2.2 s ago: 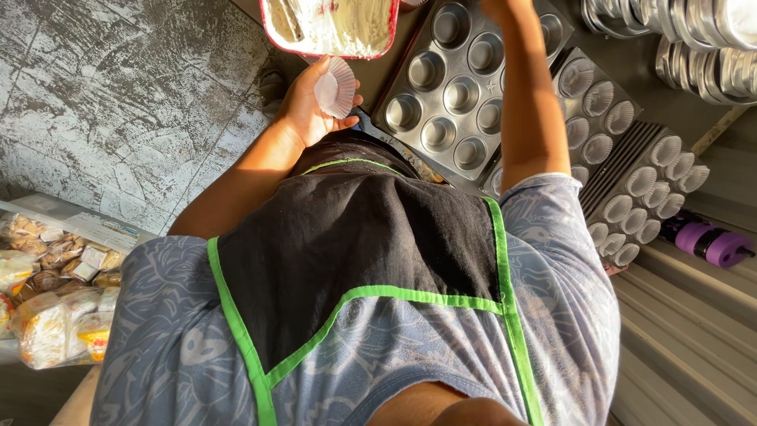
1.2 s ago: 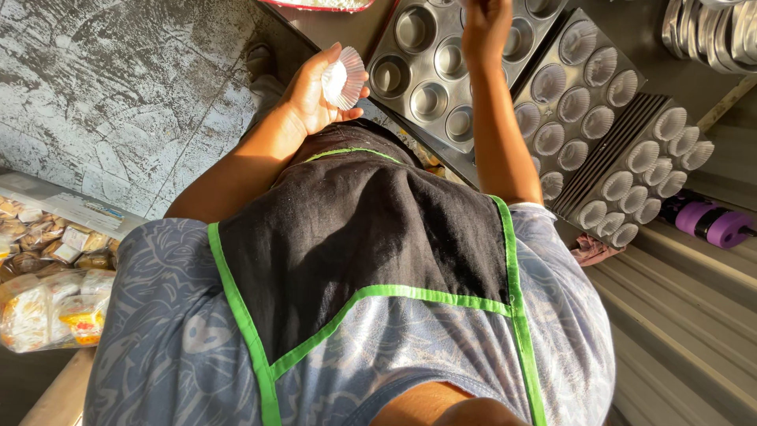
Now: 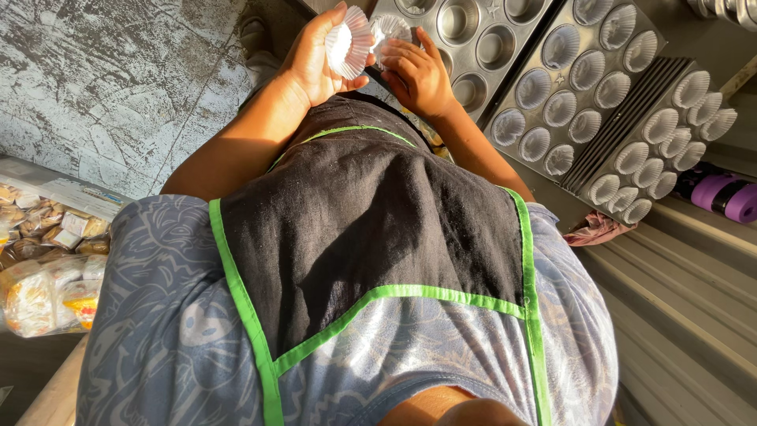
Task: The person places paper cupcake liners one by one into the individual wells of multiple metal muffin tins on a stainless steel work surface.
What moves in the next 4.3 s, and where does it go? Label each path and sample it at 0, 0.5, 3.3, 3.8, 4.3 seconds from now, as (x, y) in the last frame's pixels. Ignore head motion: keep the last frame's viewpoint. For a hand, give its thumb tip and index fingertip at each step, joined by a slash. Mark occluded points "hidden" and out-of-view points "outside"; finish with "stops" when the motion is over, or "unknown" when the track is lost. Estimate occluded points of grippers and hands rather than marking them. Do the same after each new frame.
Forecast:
right hand: (387, 73)/(388, 61) (370, 82)/(385, 55) outside outside outside

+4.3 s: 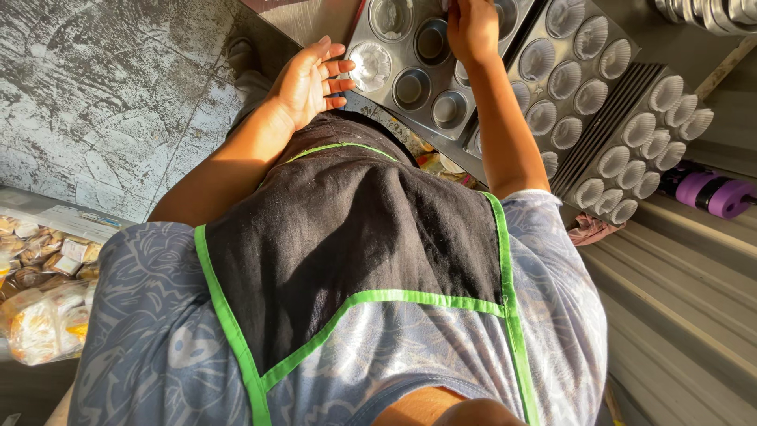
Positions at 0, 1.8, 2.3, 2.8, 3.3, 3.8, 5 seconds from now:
white paper cupcake liner: hidden hidden hidden (381, 20) (426, 43) (402, 84) (408, 94)
left hand: (322, 40)/(343, 50) (341, 46)/(356, 57) (315, 45)/(334, 56) (310, 40)/(330, 49) (316, 37)/(337, 48) (384, 97)/(389, 82) (301, 43)/(293, 6)

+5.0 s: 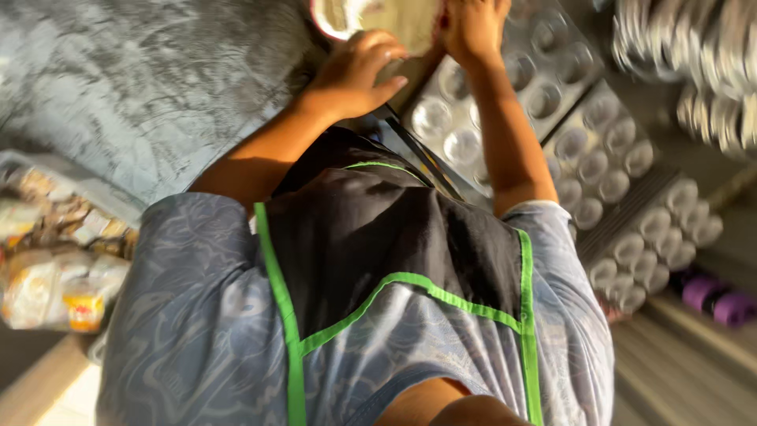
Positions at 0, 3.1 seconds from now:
left hand: (401, 84)/(403, 56) (413, 92)/(416, 92)
right hand: (451, 14)/(454, 2) (538, 164)/(537, 165)

